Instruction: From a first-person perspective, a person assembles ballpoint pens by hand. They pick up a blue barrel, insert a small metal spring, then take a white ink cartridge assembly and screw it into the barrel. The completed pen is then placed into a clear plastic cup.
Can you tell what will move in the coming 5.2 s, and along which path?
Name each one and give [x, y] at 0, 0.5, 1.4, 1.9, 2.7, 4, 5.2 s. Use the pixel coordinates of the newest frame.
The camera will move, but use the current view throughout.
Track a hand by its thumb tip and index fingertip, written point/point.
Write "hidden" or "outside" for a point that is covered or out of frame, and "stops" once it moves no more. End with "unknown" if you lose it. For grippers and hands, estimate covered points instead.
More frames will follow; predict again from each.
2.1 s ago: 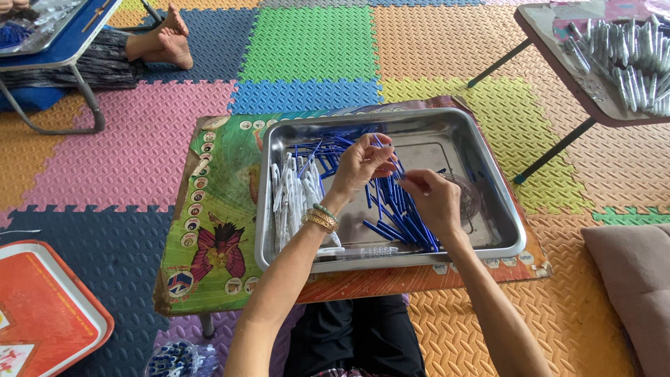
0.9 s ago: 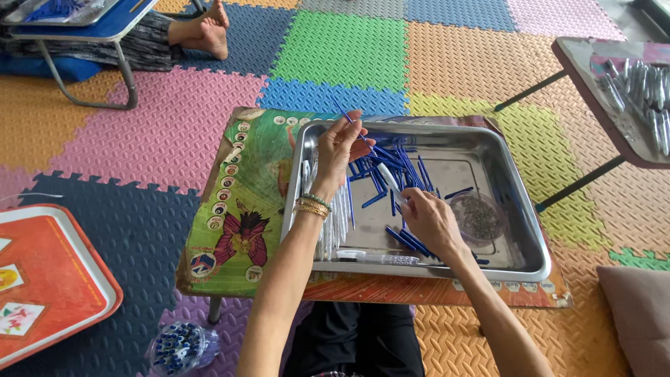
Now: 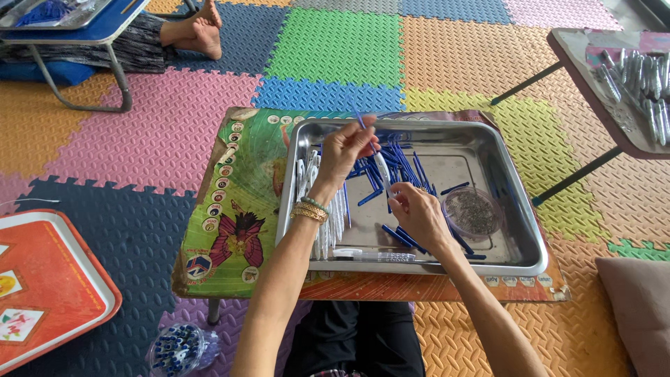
clear pen barrel with white grip: [384, 175] [389, 163] [396, 173] [397, 177] [408, 182] [404, 184] [405, 186]
thin blue ink refill: [363, 126] [389, 179] hidden hidden hidden hidden hidden
short blue plastic tube: hidden hidden [425, 180] [443, 162] [442, 166] [438, 155] [429, 152]
left hand: [372, 130]/[373, 118] [395, 149]/[395, 127] [418, 176]/[421, 163] [409, 165]/[418, 170] [413, 177]/[423, 173] [413, 170]/[429, 169] [411, 171]/[425, 173]
right hand: [392, 202]/[389, 187] [391, 223]/[393, 216] [434, 190]/[425, 178] [467, 160]/[467, 150] [458, 157]/[459, 148] [448, 143]/[449, 130] [437, 139]/[429, 126]

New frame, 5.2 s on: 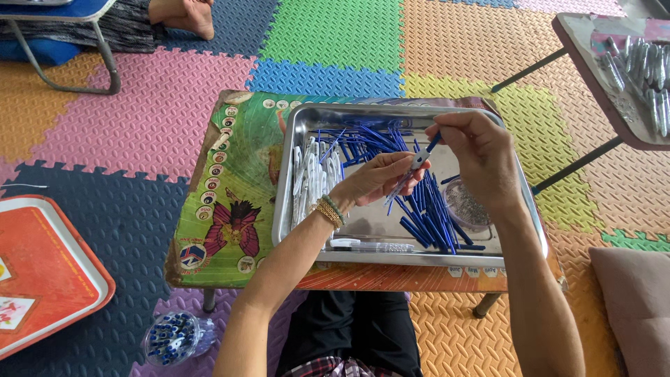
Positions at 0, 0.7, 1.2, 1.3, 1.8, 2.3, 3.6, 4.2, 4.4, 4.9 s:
clear pen barrel with white grip: [405, 177] [405, 175] [399, 173] [401, 173] [421, 177] [405, 180] [414, 170] [416, 170] [414, 174] [407, 179]
short blue plastic tube: [433, 142] hidden hidden hidden hidden hidden hidden hidden hidden [444, 154]
left hand: [412, 161]/[427, 163] [411, 160]/[426, 156] [411, 155]/[423, 155] [416, 157]/[426, 158] [426, 175]/[433, 169] [417, 170]/[425, 172] [426, 173]/[427, 162] [423, 170]/[429, 162] [423, 167]/[432, 164] [421, 165]/[431, 165]
right hand: [442, 128]/[434, 114] [435, 141]/[433, 129] [431, 148]/[437, 149] [435, 147]/[437, 147] [446, 163]/[449, 169] [439, 164]/[434, 157] [434, 155]/[450, 146] [441, 156]/[452, 146] [443, 157]/[460, 141] [448, 154]/[464, 130]

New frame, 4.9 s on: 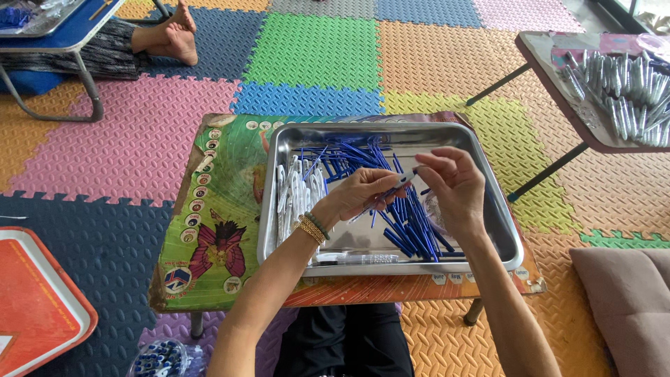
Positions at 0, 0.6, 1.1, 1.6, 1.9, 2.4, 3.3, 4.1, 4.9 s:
clear pen barrel with white grip: [383, 195] [391, 188] [393, 190] [379, 191] [377, 187] [372, 205] [368, 200] [373, 194] [372, 202]
left hand: [396, 181]/[405, 180] [396, 186]/[403, 182] [408, 195]/[407, 180] [391, 176]/[398, 182] [391, 176]/[394, 177] [388, 181]/[393, 180] stops
right hand: [418, 170]/[432, 147] [411, 180]/[423, 164] [416, 176]/[433, 172] [411, 169]/[418, 157] [408, 166]/[410, 164] [404, 164]/[418, 156] [408, 167]/[418, 160] [398, 176]/[411, 163] [406, 171]/[417, 165]

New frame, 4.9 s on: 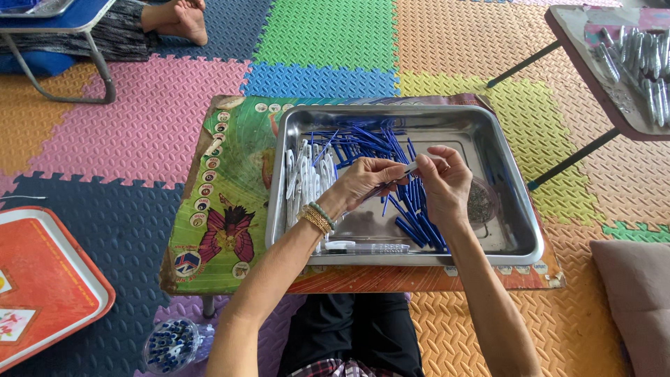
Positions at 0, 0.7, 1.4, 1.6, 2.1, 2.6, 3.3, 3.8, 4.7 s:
clear pen barrel with white grip: [383, 187] [383, 193] [369, 184] [373, 189] [374, 197] stops
left hand: [403, 170]/[408, 168] [404, 168]/[410, 166] [385, 164]/[393, 147] [394, 174]/[403, 156] [398, 177]/[405, 165] [395, 185]/[401, 174] [394, 177]/[402, 170] [394, 185]/[399, 172] [394, 189]/[399, 175]
right hand: [419, 155]/[432, 149] [426, 151]/[430, 149] [420, 145]/[421, 131] [416, 146]/[426, 134] [419, 165]/[422, 161] [406, 167]/[418, 159] [407, 153]/[416, 147] [401, 166]/[408, 159] [402, 170]/[409, 164]

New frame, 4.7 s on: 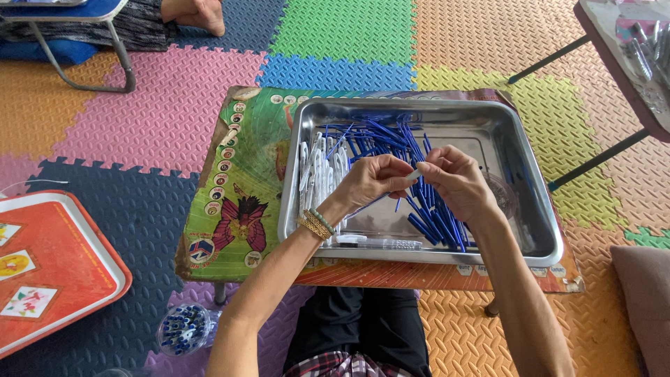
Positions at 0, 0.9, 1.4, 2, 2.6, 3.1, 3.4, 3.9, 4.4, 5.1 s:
short blue plastic tube: hidden hidden hidden [427, 162] [418, 173] hidden hidden hidden hidden [416, 164]
right hand: [418, 164]/[425, 158] [421, 156]/[430, 149] [414, 156]/[420, 150] [447, 146]/[446, 142] [423, 157]/[429, 155] [414, 166]/[415, 162] [422, 161]/[423, 152] [416, 163]/[427, 144] [416, 167]/[423, 153] [423, 162]/[434, 148]

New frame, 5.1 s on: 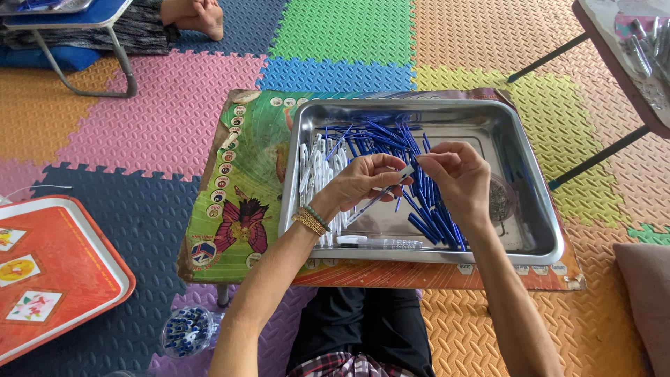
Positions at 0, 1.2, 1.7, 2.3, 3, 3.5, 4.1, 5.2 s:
short blue plastic tube: [415, 164] hidden [419, 170] [431, 169] [426, 169] [418, 172] [416, 170] hidden
right hand: [421, 162]/[432, 148] [416, 171]/[431, 150] [428, 158]/[447, 152] [449, 153]/[460, 152] [445, 156]/[460, 158] [426, 157]/[440, 154] [424, 161]/[431, 154] [413, 172]/[430, 156]

